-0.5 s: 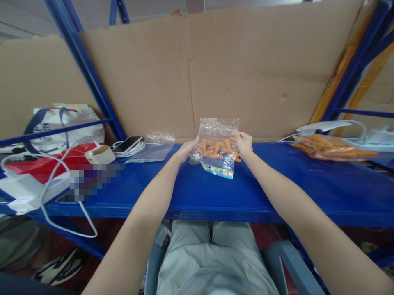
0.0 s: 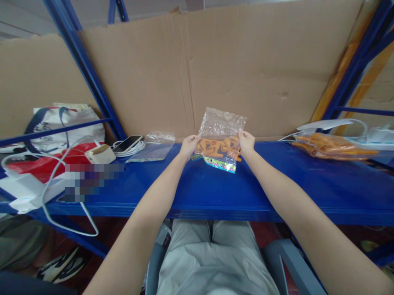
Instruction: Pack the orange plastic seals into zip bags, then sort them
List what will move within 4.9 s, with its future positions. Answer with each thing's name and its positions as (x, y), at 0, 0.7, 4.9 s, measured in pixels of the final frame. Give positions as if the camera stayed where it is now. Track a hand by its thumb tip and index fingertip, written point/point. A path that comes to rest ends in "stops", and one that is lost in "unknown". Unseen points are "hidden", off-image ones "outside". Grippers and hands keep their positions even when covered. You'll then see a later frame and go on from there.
clear zip bag with colorful strip: (220, 139) (230, 134) (153, 148)
left hand: (201, 134)/(202, 140) (208, 147)/(203, 149) (203, 152)/(202, 143)
right hand: (237, 125)/(235, 133) (251, 128)/(247, 132) (332, 152)/(314, 147)

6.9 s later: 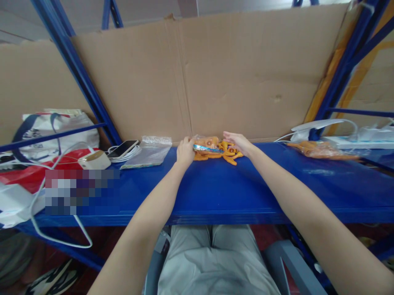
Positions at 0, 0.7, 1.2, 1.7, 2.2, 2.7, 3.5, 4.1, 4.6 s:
left hand: (191, 149)/(197, 137) (202, 157)/(204, 144) (197, 149)/(206, 144) (202, 147)/(198, 142) (199, 140)/(200, 143) (197, 138)/(196, 141) (199, 143)/(200, 144) (198, 140)/(198, 142) (200, 139)/(199, 143)
right hand: (225, 138)/(220, 133) (209, 158)/(206, 146) (218, 144)/(213, 146) (216, 136)/(218, 143) (220, 134)/(215, 137) unknown

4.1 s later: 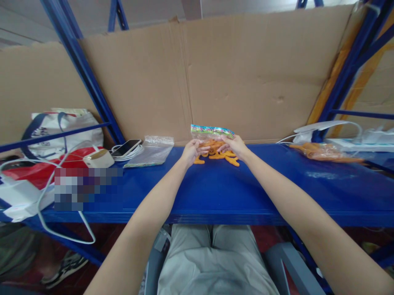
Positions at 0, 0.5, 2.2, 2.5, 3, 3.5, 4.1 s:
clear zip bag with colorful strip: (212, 139) (213, 141) (211, 134) (213, 135) (212, 135) (210, 131) (212, 117)
left hand: (200, 141)/(200, 142) (202, 139)/(201, 143) (202, 140)/(201, 142) (205, 145)/(203, 143) (203, 144)/(202, 144) (201, 140)/(204, 137) (196, 129)/(192, 123)
right hand: (217, 134)/(216, 137) (216, 134)/(214, 138) (219, 138)/(224, 142) (219, 140)/(223, 143) (220, 136)/(221, 139) (218, 128)/(223, 135) (240, 110)/(218, 123)

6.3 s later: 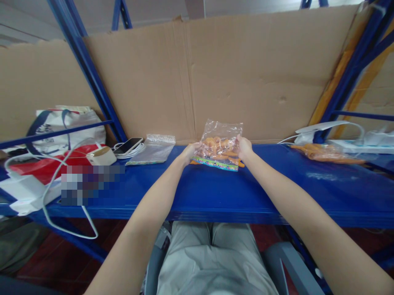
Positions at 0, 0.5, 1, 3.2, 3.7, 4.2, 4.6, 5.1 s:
clear zip bag with colorful strip: (220, 145) (218, 145) (215, 147) (213, 142) (214, 140) (218, 136) (216, 137) (213, 139)
left hand: (204, 141)/(207, 147) (204, 140)/(206, 143) (199, 137)/(199, 145) (196, 136)/(194, 140) (196, 134)/(194, 139) (202, 137)/(198, 144) (198, 137)/(195, 140) (199, 132)/(195, 143)

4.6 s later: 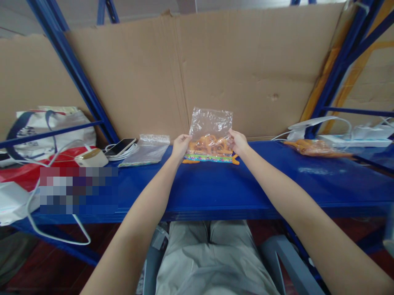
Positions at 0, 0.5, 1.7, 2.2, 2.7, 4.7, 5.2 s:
clear zip bag with colorful strip: (211, 135) (207, 137) (208, 136) (212, 133) (210, 132) (209, 125) (211, 118)
left hand: (192, 136)/(190, 139) (193, 131)/(190, 141) (194, 139)/(189, 141) (201, 141)/(192, 144) (195, 139)/(190, 142) (181, 136)/(179, 135) (200, 147)/(214, 134)

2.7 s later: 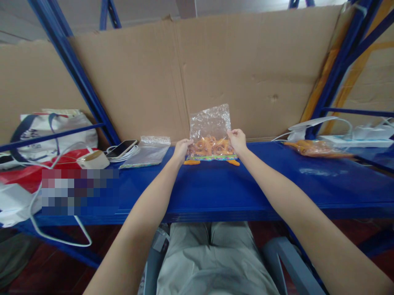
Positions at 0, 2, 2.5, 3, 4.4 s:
clear zip bag with colorful strip: (211, 134) (209, 126) (211, 120) (166, 125) (151, 150)
left hand: (195, 141)/(191, 143) (181, 137)/(180, 137) (201, 148)/(214, 135) (160, 147)/(169, 136) (156, 160)/(160, 155)
right hand: (226, 128)/(232, 132) (219, 132)/(222, 137) (222, 126)/(220, 129) (212, 154)/(210, 143) (209, 156)/(209, 145)

